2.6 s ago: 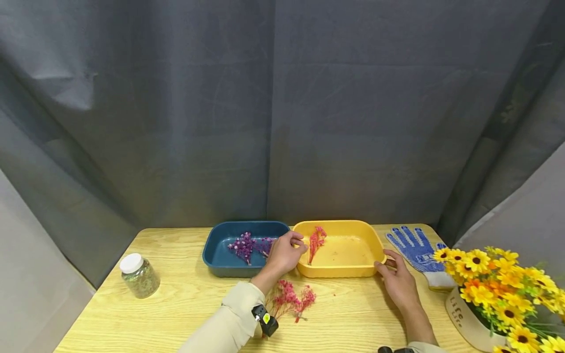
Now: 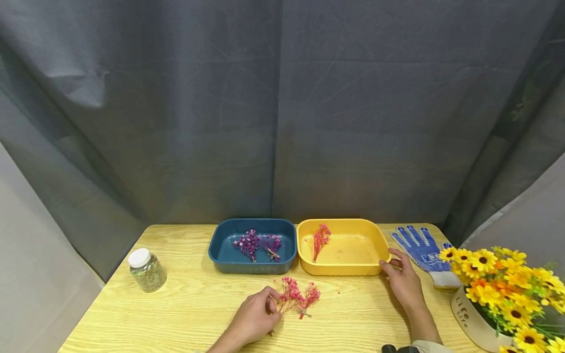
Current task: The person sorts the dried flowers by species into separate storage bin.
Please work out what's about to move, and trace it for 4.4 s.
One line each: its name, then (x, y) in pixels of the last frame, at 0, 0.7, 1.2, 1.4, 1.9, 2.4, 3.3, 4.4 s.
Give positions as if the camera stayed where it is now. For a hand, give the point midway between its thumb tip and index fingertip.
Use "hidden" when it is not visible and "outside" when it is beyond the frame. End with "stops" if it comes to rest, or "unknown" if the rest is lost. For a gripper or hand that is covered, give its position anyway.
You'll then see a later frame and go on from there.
large pink dried flower sprig: (288, 294) (291, 286) (283, 276) (286, 275) (296, 260) (309, 240) (330, 246) (331, 247)
left hand: (288, 305) (290, 303) (293, 299) (293, 298) (304, 284) (320, 260) (323, 247) (314, 275)

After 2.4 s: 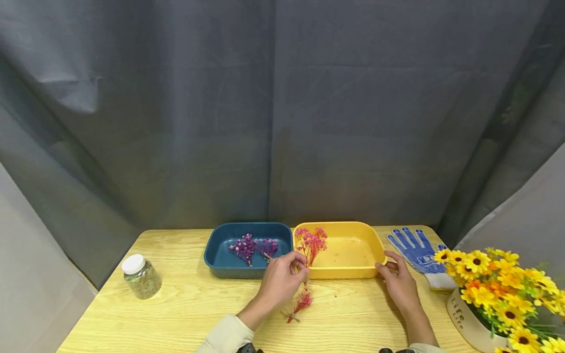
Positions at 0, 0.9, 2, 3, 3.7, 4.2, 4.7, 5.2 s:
large pink dried flower sprig: (305, 243) (327, 249) stops
small pink dried flower sprig: (302, 303) (302, 303) (302, 303) (303, 301) (302, 298) (303, 289) (308, 281) (312, 269)
left hand: (316, 264) (319, 250) (310, 279) (305, 302) (303, 298) (305, 289) (310, 278) (314, 267)

